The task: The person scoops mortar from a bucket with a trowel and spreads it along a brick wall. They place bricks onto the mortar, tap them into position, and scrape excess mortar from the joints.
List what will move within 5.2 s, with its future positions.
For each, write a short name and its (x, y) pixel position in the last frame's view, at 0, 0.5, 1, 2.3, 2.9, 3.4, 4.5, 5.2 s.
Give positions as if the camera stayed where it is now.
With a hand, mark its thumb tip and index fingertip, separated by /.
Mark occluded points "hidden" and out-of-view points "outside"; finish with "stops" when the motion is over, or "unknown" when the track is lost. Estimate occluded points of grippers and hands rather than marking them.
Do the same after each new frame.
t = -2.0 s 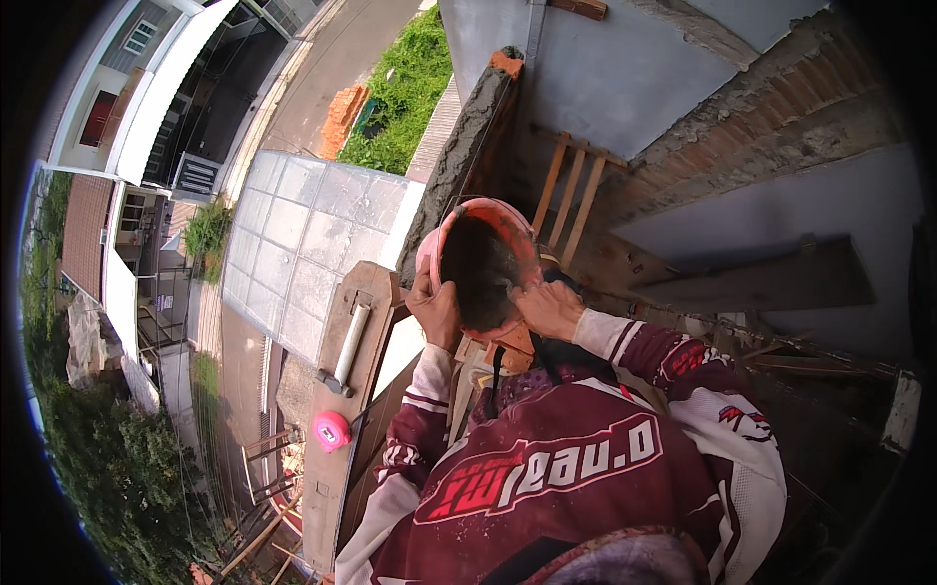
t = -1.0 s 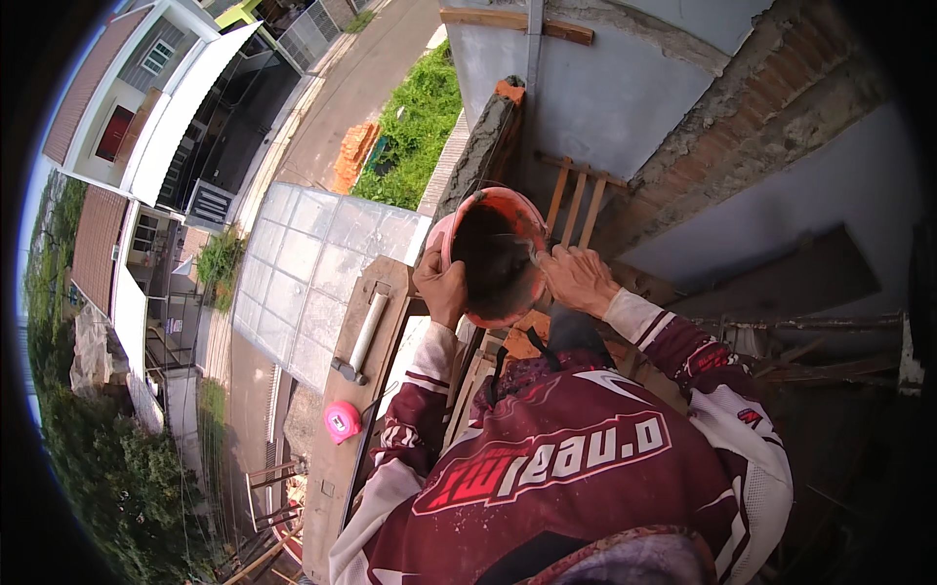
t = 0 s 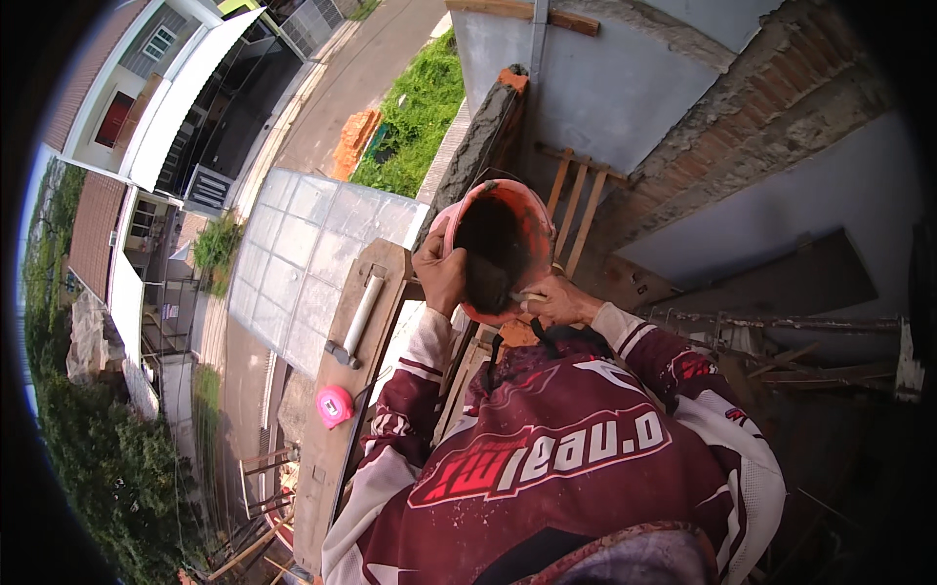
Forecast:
pink mortar bucket: (493, 249) (495, 252) (496, 255) (513, 296) (516, 294) (513, 207) (508, 208) (506, 292)
trowel with wooden handle: (517, 297) (547, 256) (518, 266) (516, 79) (508, 106) (550, 213) (546, 223) (513, 90)
left hand: (456, 252)/(456, 237) (468, 254)/(468, 252) (461, 273)/(461, 269) (494, 326)/(489, 317) (494, 319)/(491, 313) (496, 231)/(493, 232) (472, 226)/(471, 219) (481, 319)/(479, 312)
right hand: (528, 305)/(532, 306) (555, 275)/(557, 267) (534, 281)/(544, 290) (511, 80)/(511, 86) (511, 106)/(514, 117) (561, 230)/(566, 230) (561, 225)/(566, 240) (520, 89)/(513, 99)

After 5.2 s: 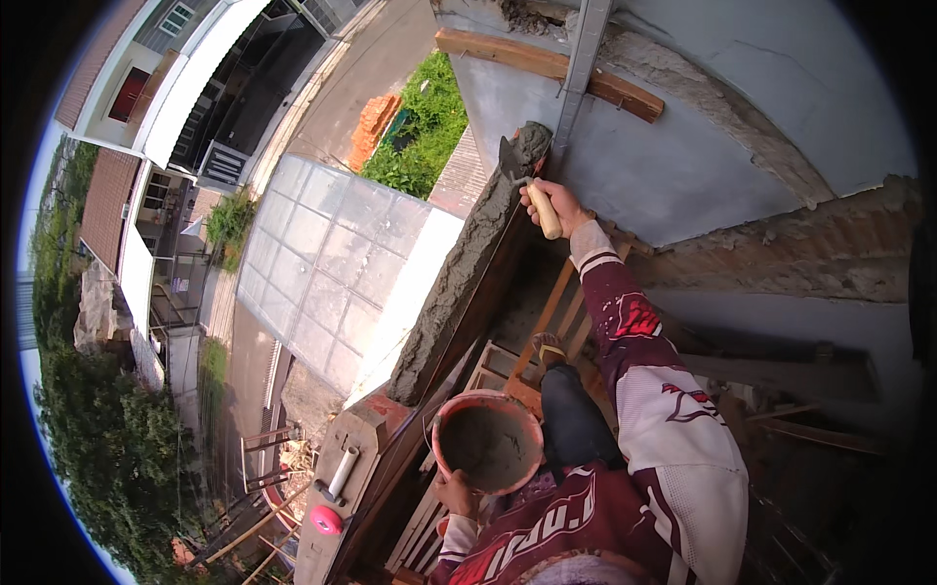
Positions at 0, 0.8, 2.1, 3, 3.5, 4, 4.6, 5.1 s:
pink mortar bucket: (488, 442) (491, 438) (495, 432) (501, 413) (547, 319) (584, 290) stops
trowel with wooden handle: (527, 178) (532, 158) (521, 217) (550, 250) (590, 337) (590, 299) stops
left hand: (459, 470)/(458, 460) (473, 473)/(466, 461) (475, 467)/(472, 457) (484, 453)/(481, 444) (547, 342)/(529, 335) (576, 311)/(571, 322) (501, 494)/(476, 499) (500, 492)/(485, 502)
right hand: (536, 178)/(525, 190) (527, 147)/(525, 153) (548, 245)/(544, 228) (558, 261)/(556, 273) (602, 357)/(606, 354) (608, 318)/(612, 316) (560, 415)/(574, 392) (563, 422)/(575, 397)

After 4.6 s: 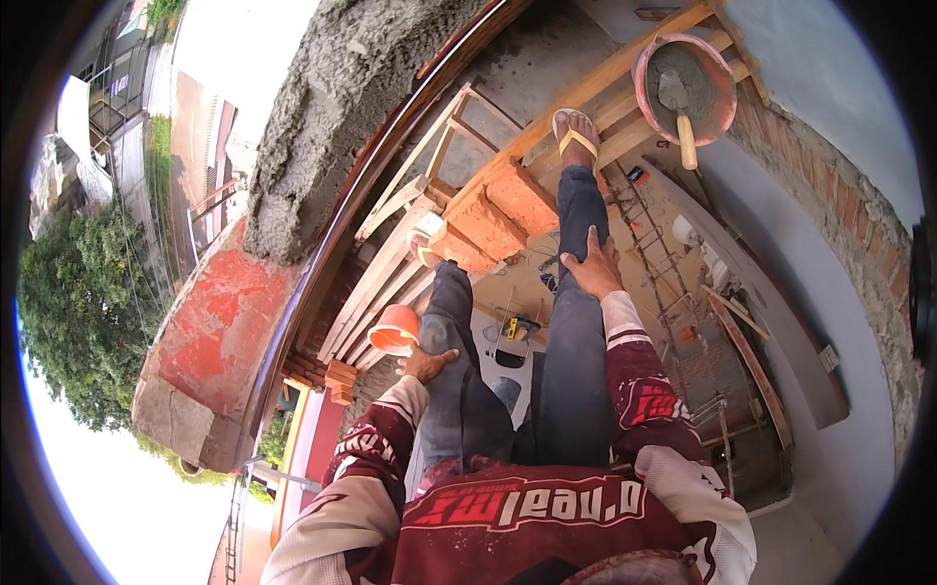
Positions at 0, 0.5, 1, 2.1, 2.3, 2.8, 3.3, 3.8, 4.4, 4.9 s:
hammer with white handle: (205, 448) (205, 448) (205, 448) (477, 375) (485, 340) (460, 236) (490, 232) (493, 217) (497, 230) (455, 224)
left hand: (453, 346)/(418, 339) (452, 342)/(430, 346) (462, 337)/(445, 346) (460, 313)/(448, 306) (488, 284)/(488, 282) (519, 240)/(522, 244) (507, 228)/(520, 223) (512, 226)/(523, 222) (523, 235)/(534, 233) (514, 237)/(526, 237)
right hand: (571, 260)/(598, 227) (575, 281)/(603, 242) (492, 347)/(479, 323) (516, 387)/(521, 365) (519, 340)/(521, 318) (491, 235)/(498, 210) (511, 222)/(508, 202) (513, 206)/(513, 189) (520, 218)/(520, 198) (482, 222)/(489, 204)

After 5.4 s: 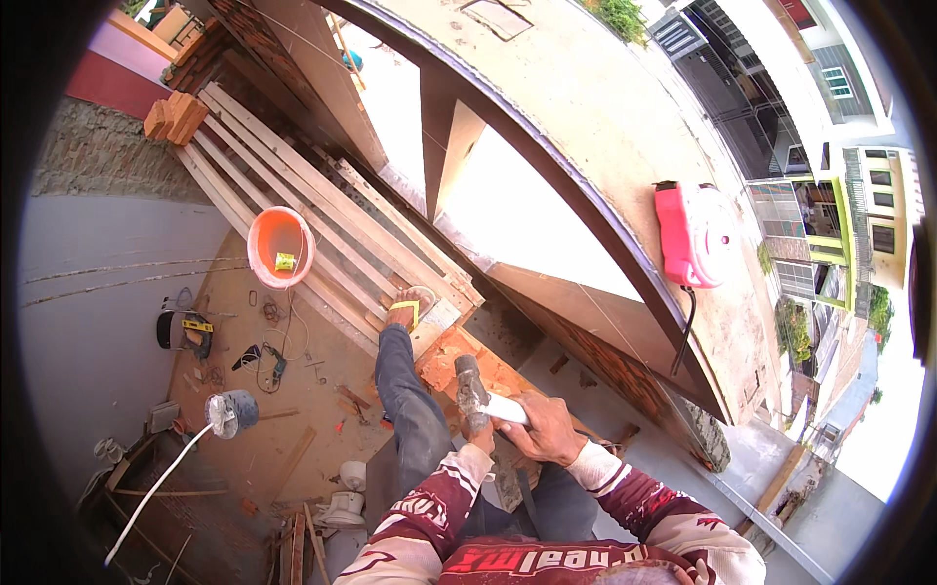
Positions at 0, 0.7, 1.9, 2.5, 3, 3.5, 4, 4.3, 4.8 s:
hammer with white handle: (490, 402) (526, 20) (570, 59) stops
orange half brick: (460, 399) (446, 397) (687, 446) (681, 379) (688, 387) (690, 388) (683, 381) (678, 375) (694, 450)
left hand: (488, 400)/(481, 397) (450, 399)/(431, 379) (622, 432)/(597, 419) (391, 429)/(378, 420) (425, 426)/(412, 413) (407, 422)/(396, 408) (416, 425)/(405, 411) (420, 418)/(407, 404) (539, 449)/(520, 430)
right hand: (504, 424)/(508, 398) (559, 102)/(591, 47) (656, 464)/(700, 433) (665, 400)/(696, 361) (670, 408)/(702, 372) (672, 408)/(704, 372) (667, 401)/(699, 362) (666, 394)/(697, 356) (660, 469)/(705, 438)

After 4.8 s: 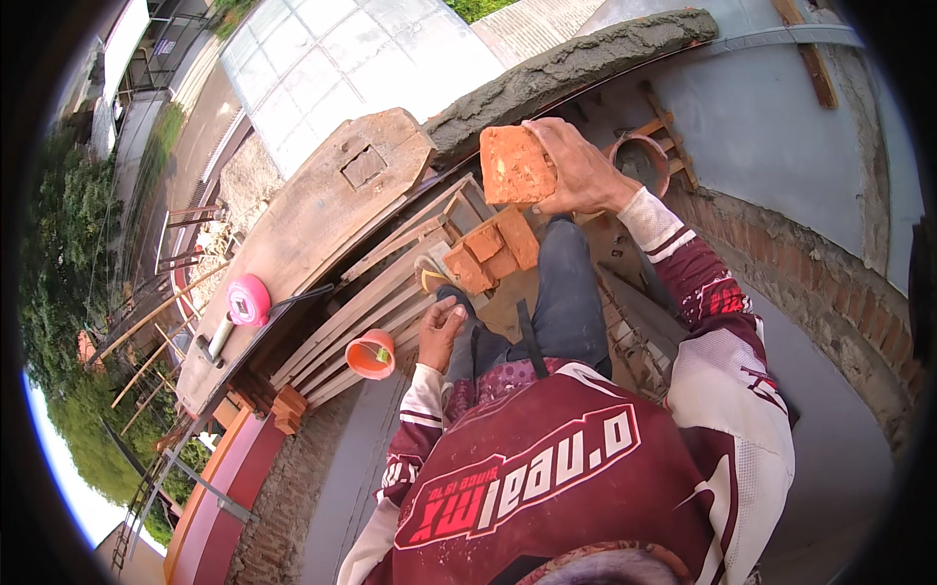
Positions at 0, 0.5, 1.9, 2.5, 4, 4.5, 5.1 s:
orange half brick: (517, 164) (441, 330) (449, 300) (437, 314) (441, 332) (428, 331) (441, 291)
whole orange brick: (517, 237) (517, 237) (596, 248) (567, 85) (508, 96) (504, 96) (514, 93)
left hand: (457, 309)/(454, 303) (435, 332)/(432, 328) (446, 307)/(441, 297) (437, 322)/(430, 317) (438, 339)/(430, 333) (426, 337)/(420, 331) (439, 298)/(433, 291)
right hand: (539, 202)/(528, 124) (476, 312)/(483, 267) (632, 247)/(593, 212) (568, 103)/(543, 38) (510, 80)/(486, 34) (535, 92)/(518, 53) (583, 108)/(597, 89)

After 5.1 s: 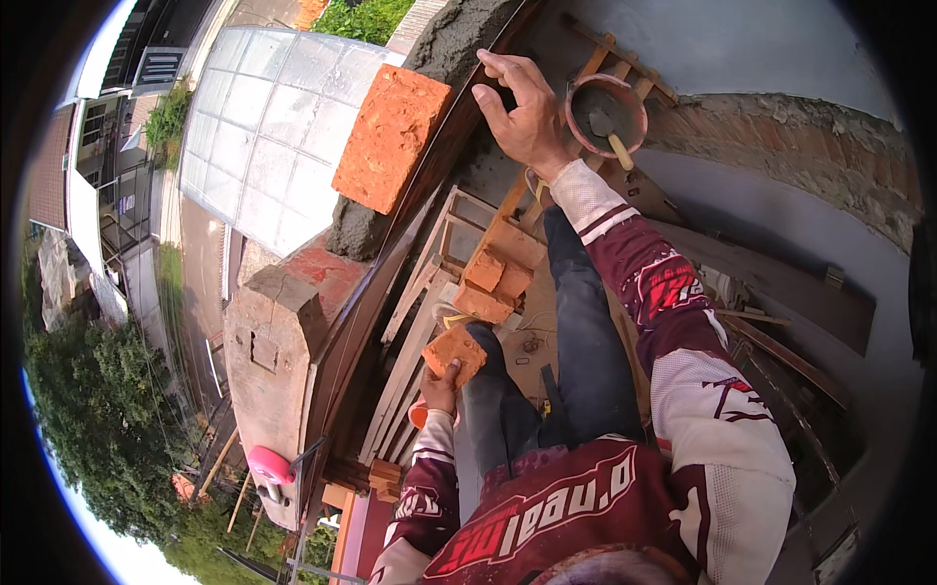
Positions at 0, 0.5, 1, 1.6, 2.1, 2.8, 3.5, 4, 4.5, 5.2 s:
trowel with wooden handle: (611, 137) (611, 137) (611, 137) (606, 138) (353, 46) (359, 53) (494, 193) (501, 187) (421, 237) (418, 112)
orange half brick: (454, 354) (510, 249) (514, 241) stops
left hand: (455, 362)/(448, 355) (520, 262)/(497, 252) (509, 259)/(495, 236) (399, 209)/(375, 187) (359, 166)/(339, 161) (368, 161)/(346, 155) (363, 165)/(340, 164) (363, 164)/(344, 159) stops
right hand: (483, 100)/(486, 66) (627, 165)/(640, 149) (621, 163)/(633, 152) (597, 196)/(611, 177) (408, 81)/(397, 40) (405, 105)/(394, 52) (473, 250)/(488, 223) (467, 248)/(485, 224) (405, 286)/(426, 259) (460, 187)/(440, 135)

